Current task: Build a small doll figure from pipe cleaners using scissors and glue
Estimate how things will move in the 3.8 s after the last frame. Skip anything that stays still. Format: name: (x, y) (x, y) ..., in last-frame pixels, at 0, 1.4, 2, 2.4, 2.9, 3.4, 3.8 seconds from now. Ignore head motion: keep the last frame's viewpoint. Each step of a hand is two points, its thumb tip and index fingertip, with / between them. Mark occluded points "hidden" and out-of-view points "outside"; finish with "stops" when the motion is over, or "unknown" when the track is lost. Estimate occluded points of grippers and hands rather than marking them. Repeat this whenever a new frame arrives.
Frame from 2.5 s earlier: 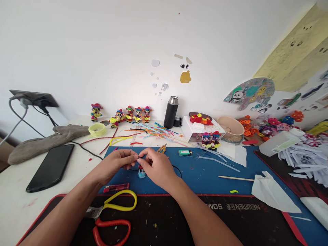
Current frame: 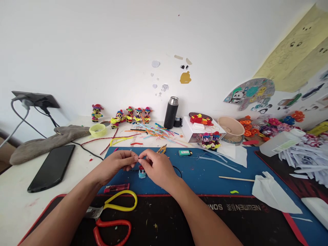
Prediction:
yellow pipe cleaner: (121, 139) (124, 137) (115, 129) (135, 127) (137, 131) stops
long red pipe cleaner: (102, 138) (119, 138) (108, 131) (132, 125) (134, 130) (130, 132) (130, 132)
left hand: (142, 159)/(137, 164) (118, 142)/(116, 137) (108, 131)/(104, 135) (128, 126)/(126, 127) (127, 135)/(125, 134) (118, 148)/(113, 151) (133, 143)/(134, 143)

